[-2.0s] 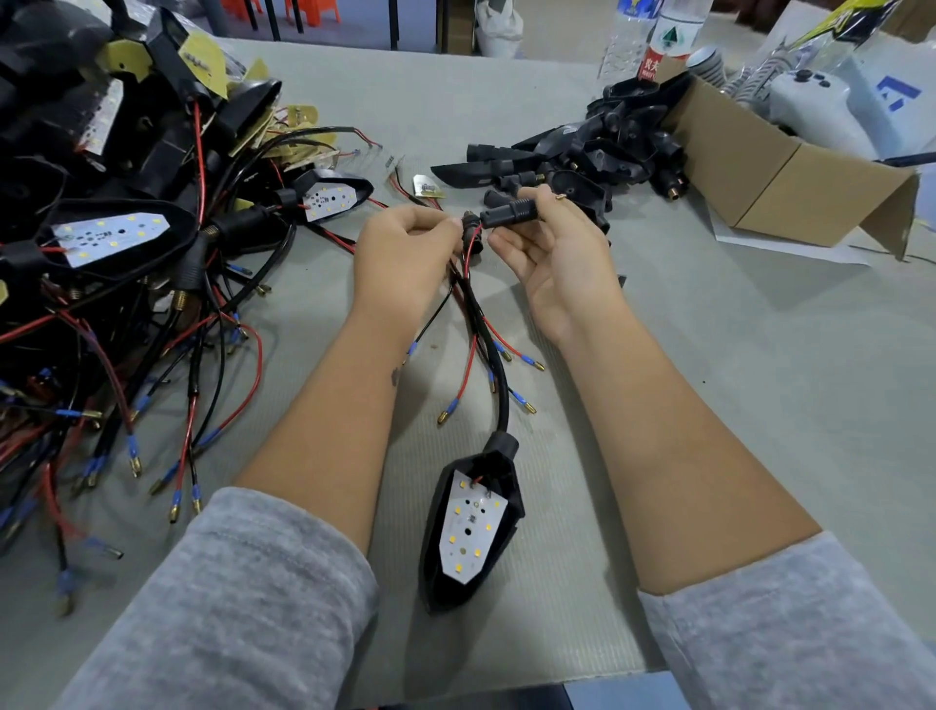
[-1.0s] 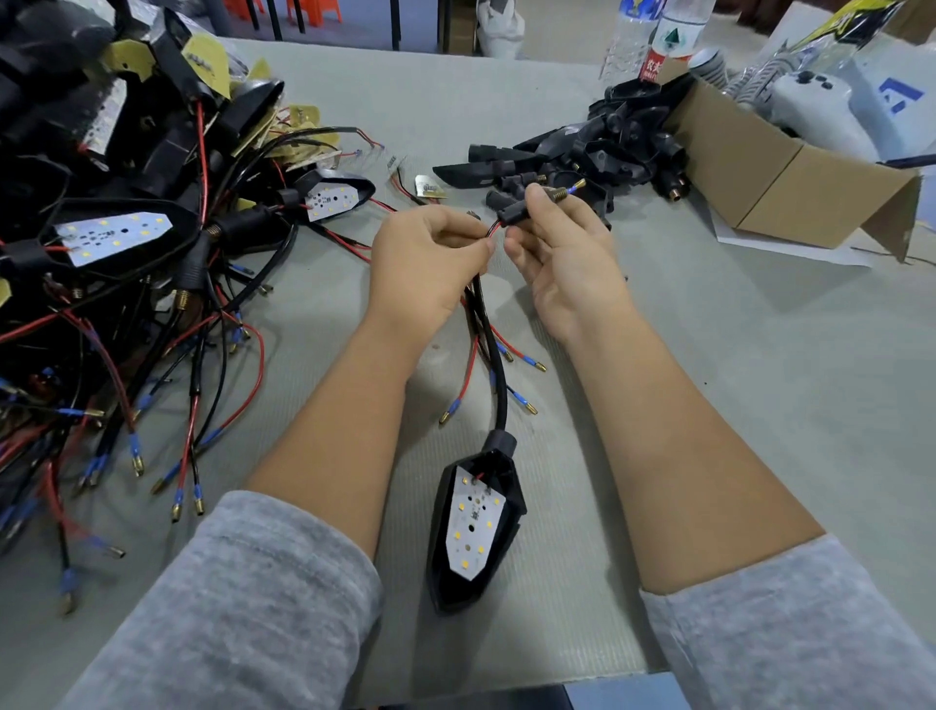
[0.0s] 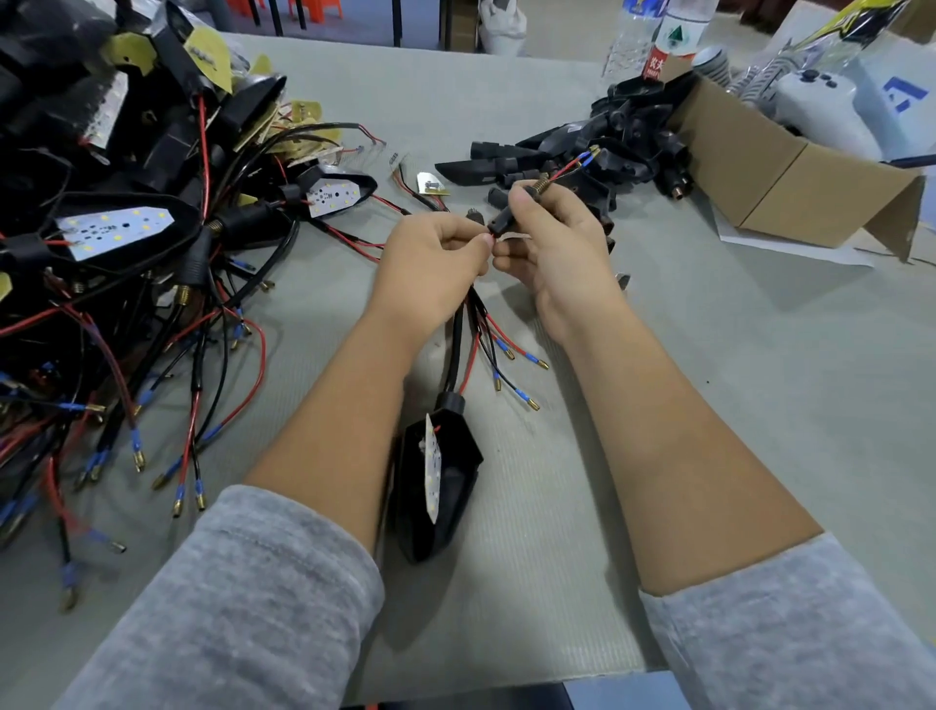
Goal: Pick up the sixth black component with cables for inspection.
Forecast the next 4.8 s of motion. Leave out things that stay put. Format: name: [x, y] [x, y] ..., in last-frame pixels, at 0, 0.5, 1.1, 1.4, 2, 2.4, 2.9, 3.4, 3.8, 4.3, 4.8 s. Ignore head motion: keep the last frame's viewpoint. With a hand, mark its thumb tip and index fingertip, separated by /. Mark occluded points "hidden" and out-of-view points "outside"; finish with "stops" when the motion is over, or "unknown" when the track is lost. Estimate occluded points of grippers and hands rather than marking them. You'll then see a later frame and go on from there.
black turn signal with LED board and cable: [436, 476] [441, 454] [438, 436] [439, 431] [437, 435] [438, 434] [444, 414] [452, 365] [455, 362] [450, 322] [441, 321]
black rubber stem with threaded end: [510, 215] [531, 202] [525, 212] [522, 213] [523, 210] [505, 216] [524, 215] [535, 202] [505, 226] [528, 204] [502, 224]
left hand: [484, 238]/[500, 239] [487, 243]/[497, 234] [480, 233]/[493, 224] [468, 231]/[482, 231] [481, 241]/[488, 229] [482, 236]/[477, 228] [497, 255]/[488, 214] [484, 246]/[493, 251] [496, 256]/[473, 235] [487, 240]/[475, 233] [479, 258]/[456, 229]
right hand: [512, 198]/[510, 202] [540, 191]/[540, 187] [530, 190]/[532, 207] [537, 214]/[524, 196] [530, 201]/[527, 200] [507, 204]/[511, 209] [523, 198]/[532, 212] [538, 185]/[544, 201] [498, 205]/[501, 214] [530, 186]/[542, 203] [499, 206]/[503, 214]

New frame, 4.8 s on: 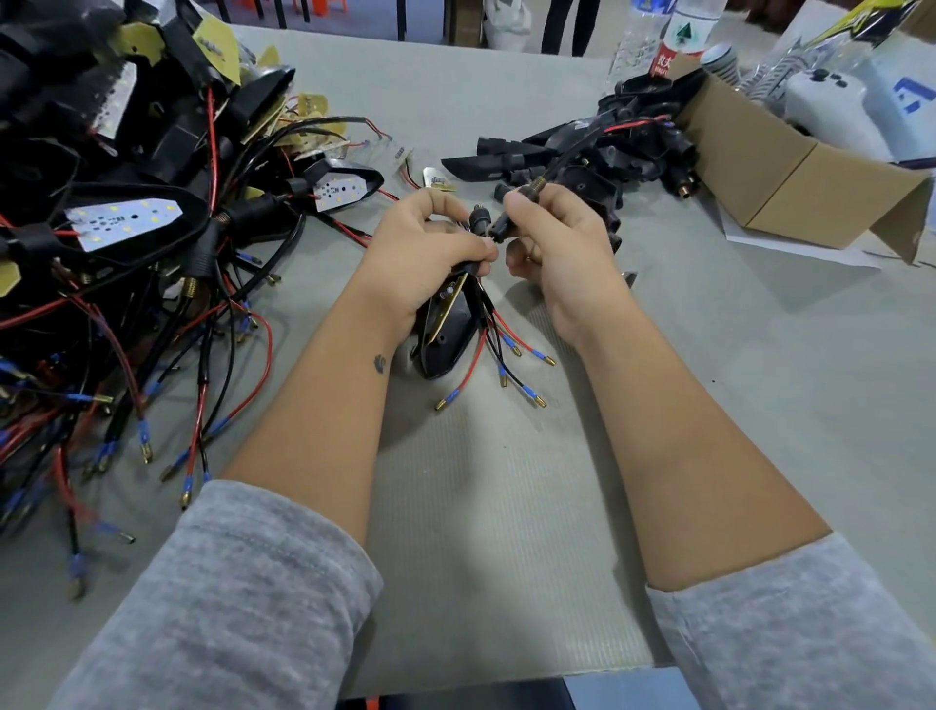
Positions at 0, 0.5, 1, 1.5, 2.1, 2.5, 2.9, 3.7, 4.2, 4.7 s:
black turn signal with LED board and cable: [446, 316] [450, 300] [446, 301] [470, 249] [466, 222] [477, 215] [441, 202] [395, 191] [394, 190] [374, 167]
black rubber stem with threaded end: [509, 220] [524, 206] [506, 217] [550, 207] [555, 187] [564, 190] [535, 191] [510, 204] [499, 203] [474, 201]
left hand: [486, 253]/[463, 224] [481, 234]/[472, 219] [475, 235]/[461, 212] [472, 217]/[471, 218] [444, 185]/[454, 196] [464, 189]/[446, 215] [431, 176]/[437, 191] [362, 161]/[387, 188] [356, 157]/[383, 185] [452, 203]/[469, 212]
right hand: [507, 202]/[510, 209] [527, 186]/[534, 197] [506, 197]/[510, 209] [566, 188]/[556, 198] [484, 233]/[577, 148] [501, 220]/[589, 163] [589, 172]/[541, 169] [553, 201]/[557, 198] [564, 203]/[562, 202] [548, 204]/[548, 200]

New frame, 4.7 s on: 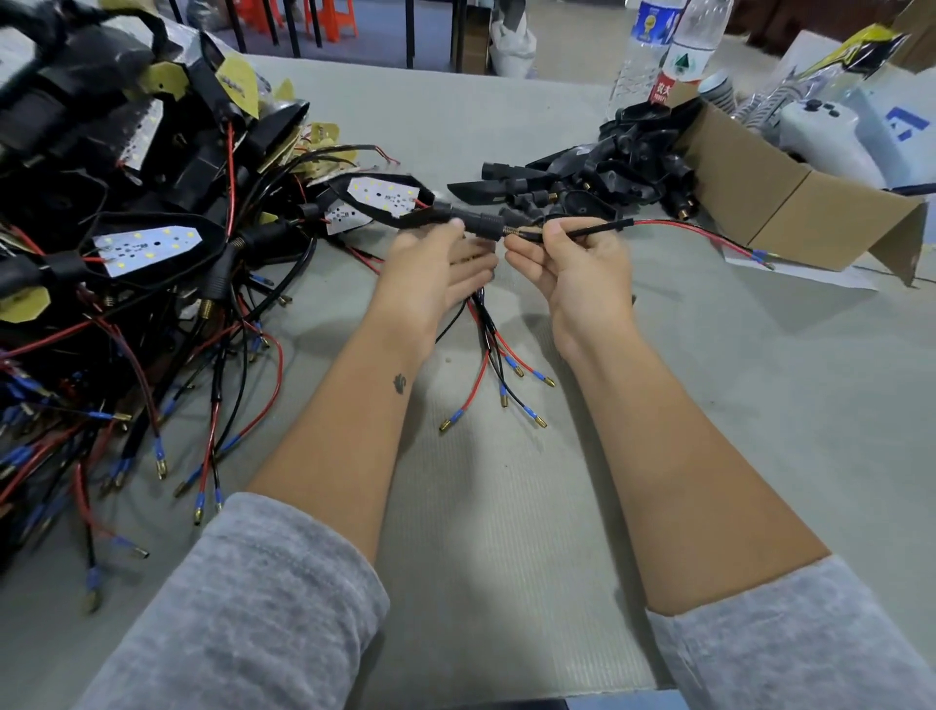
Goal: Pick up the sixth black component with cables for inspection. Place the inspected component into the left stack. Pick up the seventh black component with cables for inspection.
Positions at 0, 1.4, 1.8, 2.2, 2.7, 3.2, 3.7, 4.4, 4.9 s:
black turn signal with LED board and cable: [383, 198] outside [99, 5] stops
black rubber stem with threaded end: [478, 225] hidden hidden [74, 127] stops
red and black cable with LED board: hidden hidden [480, 299] [544, 227] [555, 231] [569, 230] [609, 204] [562, 209] [581, 217]
black turn signal housing shell: hidden hidden hidden hidden hidden hidden [582, 244] [507, 255] [513, 267]
left hand: [457, 227]/[473, 235] [84, 133]/[39, 44] [230, 150]/[230, 88] [467, 277]/[476, 265] [473, 253]/[499, 256] [544, 280]/[549, 295] [471, 242]/[476, 267] [461, 229]/[473, 248] [525, 307]/[527, 258]
right hand: [550, 229]/[549, 225] [228, 269]/[191, 256] [457, 297]/[452, 282] [558, 245]/[542, 232] [546, 220]/[541, 213] [576, 192]/[580, 204] [637, 179]/[634, 196] [520, 251]/[536, 202] [531, 245]/[527, 241]

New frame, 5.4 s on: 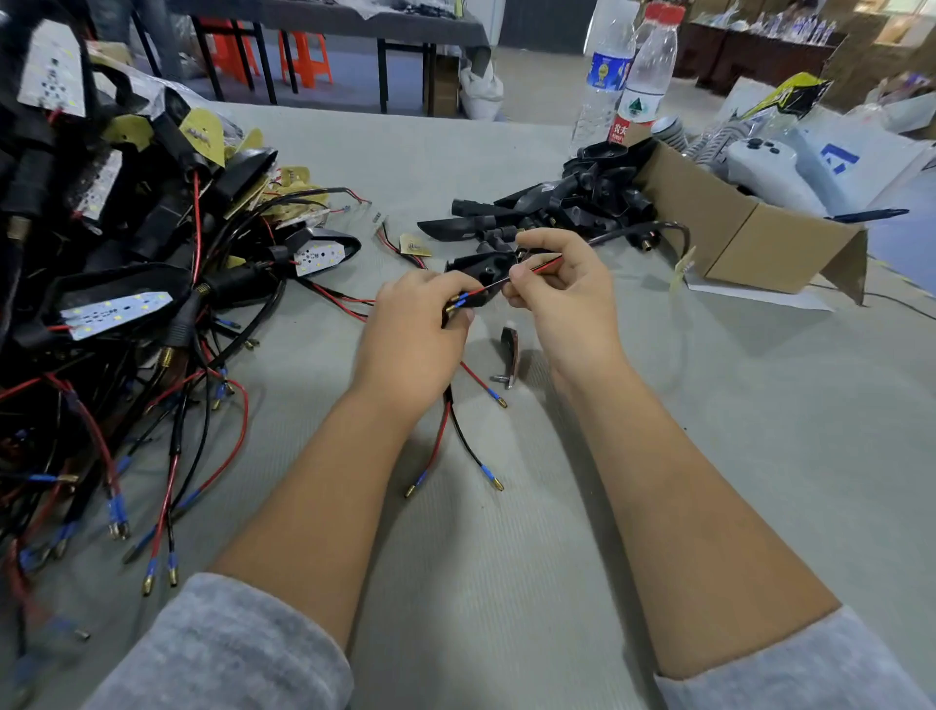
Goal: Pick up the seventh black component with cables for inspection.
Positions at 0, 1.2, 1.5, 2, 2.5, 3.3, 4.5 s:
red and black cable with LED board: [578, 250] [587, 293] [603, 301] [606, 309] [590, 300] [513, 238] [384, 255]
black turn signal housing shell: [477, 275] [467, 272] [483, 258] [495, 253] [474, 267] [513, 253] [462, 281]
left hand: [463, 307]/[480, 287] [459, 288]/[446, 260] [453, 264]/[439, 244] [480, 258]/[490, 233] [431, 253]/[470, 251] [421, 226]/[437, 216] [403, 256]/[429, 246]
right hand: [520, 277]/[518, 246] [491, 283]/[489, 275] [497, 270]/[490, 264] [508, 258]/[507, 252] [502, 274]/[487, 269] [538, 262]/[528, 248] [496, 279]/[490, 274]

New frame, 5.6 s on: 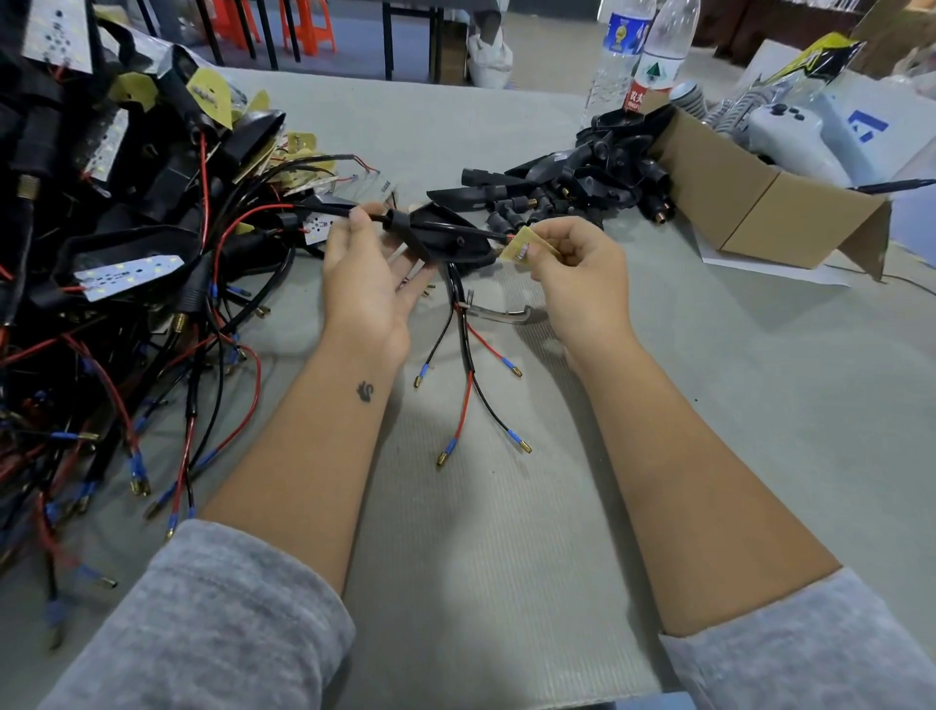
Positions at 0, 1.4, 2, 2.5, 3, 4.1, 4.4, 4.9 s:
red and black cable with LED board: [366, 215] [370, 223] [389, 219] [376, 212] [488, 210] [460, 246] [420, 259] [406, 260]
black turn signal housing shell: [443, 239] [462, 248] [488, 261] [484, 266] [481, 347] [562, 409] stops
left hand: [361, 214]/[388, 211] [397, 224]/[424, 214] [436, 235]/[465, 231] [405, 219]/[440, 227] [498, 248]/[522, 286] [366, 179]/[423, 191] [342, 191]/[395, 194] [327, 221]/[359, 219]
right hand: [530, 254]/[523, 242] [511, 258]/[513, 243] [494, 256]/[506, 264] [468, 272]/[480, 264] [535, 207]/[491, 259] [461, 272]/[458, 308] [456, 277]/[455, 300] [453, 275]/[453, 307]

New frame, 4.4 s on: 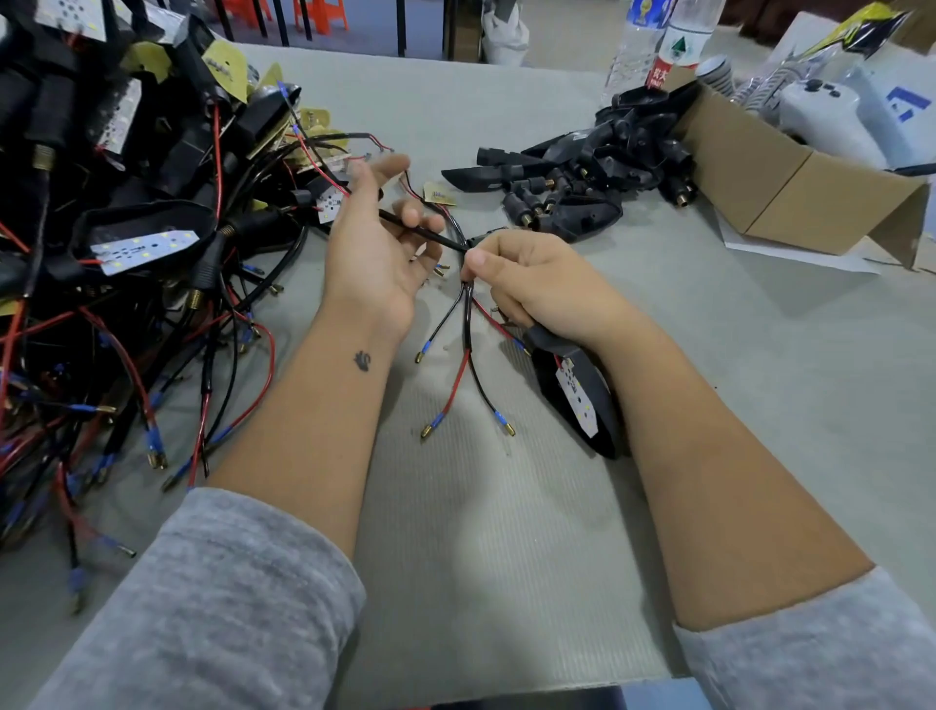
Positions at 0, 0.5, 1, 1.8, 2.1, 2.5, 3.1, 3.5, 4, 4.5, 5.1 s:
red and black cable with LED board: [434, 237] [420, 238] [415, 294] [429, 333] [440, 338] [437, 339] [436, 338] [442, 340] [444, 340] [442, 340] [448, 345]
black turn signal housing shell: [578, 392] [577, 387] [539, 411] [534, 428] [532, 430] [533, 429] [532, 428] [533, 429] [532, 428] [533, 429] [539, 449]
black rubber stem with threaded end: [480, 240] [480, 240] [480, 240] [505, 256] [499, 260] [537, 245] [514, 237] [551, 218] [557, 214] [555, 220] [528, 226]
left hand: [356, 165]/[411, 169] [340, 197]/[373, 195] [343, 207]/[355, 202] [436, 211]/[445, 231] [454, 220]/[463, 235] [443, 220]/[456, 223] [414, 223]/[441, 227] [423, 230]/[449, 245] [465, 225]/[477, 221] [472, 218]/[481, 228] [480, 223]/[491, 229]
right hand: [471, 256]/[469, 280] [468, 254]/[468, 286] [490, 241]/[482, 274] [519, 275]/[503, 245] [510, 263]/[506, 244] [535, 259]/[529, 230] [518, 192]/[500, 234] [572, 194]/[559, 210] [545, 207]/[548, 207] [555, 201]/[548, 210] [512, 222]/[513, 218]

